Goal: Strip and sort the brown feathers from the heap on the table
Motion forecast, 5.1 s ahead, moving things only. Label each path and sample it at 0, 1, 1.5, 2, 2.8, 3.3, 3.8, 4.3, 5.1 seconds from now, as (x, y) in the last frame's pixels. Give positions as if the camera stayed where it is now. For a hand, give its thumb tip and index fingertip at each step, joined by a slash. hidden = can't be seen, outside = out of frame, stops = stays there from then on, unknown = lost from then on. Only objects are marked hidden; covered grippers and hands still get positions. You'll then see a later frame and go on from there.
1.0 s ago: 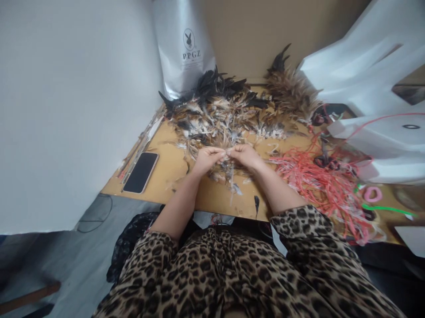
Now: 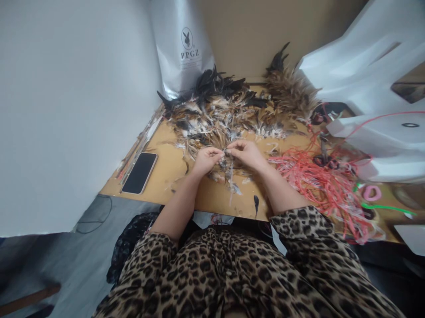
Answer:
bunch of brown feathers: (225, 155) (223, 157) (220, 159) (221, 157) (222, 150) (223, 149) (223, 149) (226, 136) (224, 137)
left hand: (225, 155)/(223, 154) (224, 157)/(222, 154) (217, 155)/(220, 152) (217, 155)/(221, 154) (217, 151)/(217, 151) (220, 149)/(216, 150) (221, 150)/(220, 150) (222, 150)/(221, 149) (225, 151)/(220, 150)
right hand: (228, 151)/(228, 150) (226, 155)/(218, 155) (224, 157)/(220, 159) (224, 156)/(220, 154) (228, 149)/(228, 150) (230, 148)/(229, 148) (227, 152)/(225, 150) (226, 147)/(226, 148) (225, 148)/(229, 152)

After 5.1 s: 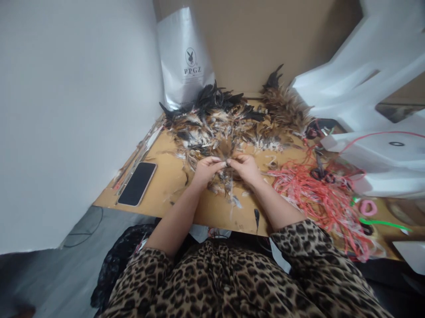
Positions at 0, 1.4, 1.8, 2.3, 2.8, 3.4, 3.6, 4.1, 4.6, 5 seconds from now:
bunch of brown feathers: (226, 150) (226, 149) (227, 151) (276, 126) hidden hidden hidden hidden hidden hidden
bunch of brown feathers: hidden hidden hidden hidden hidden hidden (215, 149) (222, 156) (215, 161) (218, 163)
left hand: (226, 164)/(221, 163) (227, 164)/(221, 162) (227, 165)/(222, 164) (221, 159)/(220, 158) (214, 155)/(214, 155) (206, 152)/(206, 153) (207, 152)/(207, 153) (218, 159)/(218, 154) (215, 157)/(213, 159) (217, 158)/(215, 161)
right hand: (226, 161)/(230, 165) (227, 161)/(228, 163) (225, 162)/(228, 164) (272, 132)/(278, 138) unknown

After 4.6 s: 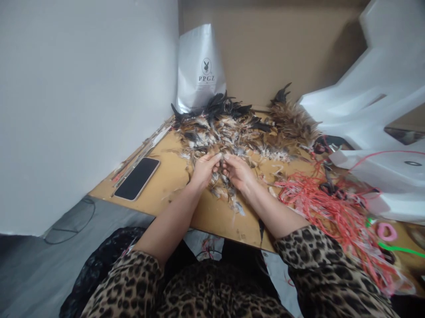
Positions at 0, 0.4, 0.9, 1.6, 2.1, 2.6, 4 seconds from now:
left hand: (221, 156)/(219, 159) (224, 157)/(221, 161) (222, 156)/(222, 158) (225, 160)/(224, 162) (225, 161)/(225, 162) (224, 161)/(224, 162) (229, 167)/(229, 169)
right hand: (224, 157)/(225, 157) (227, 162)/(227, 162) (225, 157)/(226, 160) (228, 154)/(228, 156) (230, 155)/(232, 158) (231, 155)/(235, 158) (227, 160)/(231, 164)

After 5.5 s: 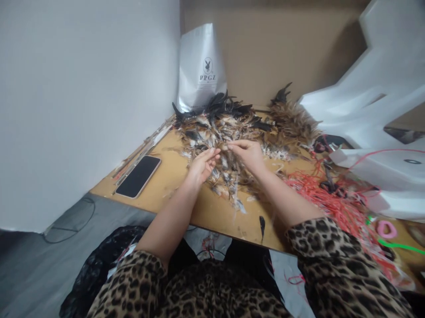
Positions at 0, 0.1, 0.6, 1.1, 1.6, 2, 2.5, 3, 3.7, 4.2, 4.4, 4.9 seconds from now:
bunch of brown feathers: (222, 148) (224, 150) (228, 158) (227, 155) (228, 155) (219, 149) (218, 149) (217, 149) (225, 151) stops
left hand: (215, 151)/(215, 149) (218, 152)/(218, 151) (228, 157)/(227, 158) (226, 156)/(226, 156) (229, 159)/(229, 159) (223, 154)/(221, 155) (221, 154)/(220, 154) (219, 154)/(219, 153) (226, 156)/(224, 157) (226, 159)/(224, 159) stops
right hand: (229, 146)/(227, 144) (232, 151)/(229, 148) (234, 161)/(232, 160) (235, 154)/(236, 157) (230, 153)/(233, 157) (236, 151)/(236, 153) (232, 156)/(232, 158) (233, 155)/(237, 154) (229, 155)/(233, 155) (229, 155)/(232, 156) stops

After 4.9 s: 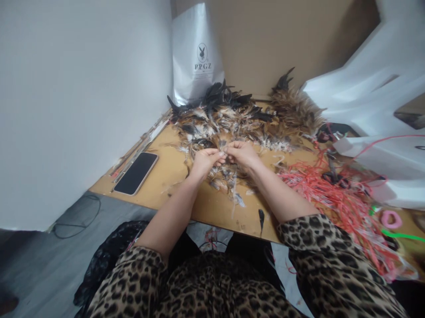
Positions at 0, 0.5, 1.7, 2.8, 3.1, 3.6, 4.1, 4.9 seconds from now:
bunch of brown feathers: (222, 143) (222, 140) (220, 143) (224, 142) (224, 142) (216, 141) stops
left hand: (225, 153)/(224, 154) (224, 152)/(224, 152) (223, 152)/(221, 154) (228, 156)/(228, 158) (228, 156)/(228, 159) (219, 150)/(221, 149) (219, 149)/(220, 149) (217, 147)/(218, 147)
right hand: (222, 149)/(227, 151) (224, 146)/(231, 148) (223, 149)/(226, 152) (223, 150)/(227, 155) (223, 150)/(227, 154) (222, 154)/(220, 142) (230, 147)/(231, 143) (239, 161)/(241, 162)

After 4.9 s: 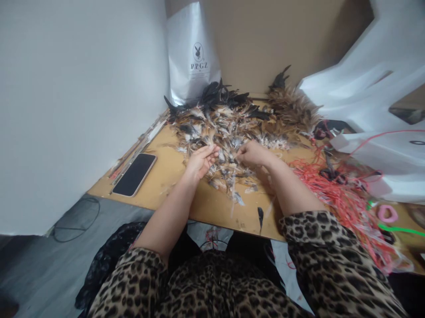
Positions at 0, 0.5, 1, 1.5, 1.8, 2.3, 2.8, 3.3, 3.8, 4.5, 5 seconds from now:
bunch of brown feathers: (211, 140) (217, 142) (219, 142) (215, 138) (206, 136) (209, 140) (214, 139) (214, 140) (216, 140) (212, 139) (216, 143)
left hand: (214, 147)/(215, 146) (221, 151)/(223, 151) (223, 153)/(223, 155) (218, 151)/(218, 153) (210, 145)/(210, 144) (214, 147)/(214, 147) (218, 149)/(219, 149) (217, 150)/(217, 148) (220, 151)/(220, 152) (214, 147)/(215, 148) (220, 150)/(219, 153)
right hand: (236, 160)/(239, 160) (227, 146)/(231, 148) (221, 147)/(225, 150) (240, 137)/(244, 141) (237, 147)/(235, 146) (229, 145)/(229, 148) (220, 142)/(224, 145) (221, 143)/(224, 146) (218, 144)/(224, 147) (218, 150)/(216, 148) (229, 152)/(229, 154)

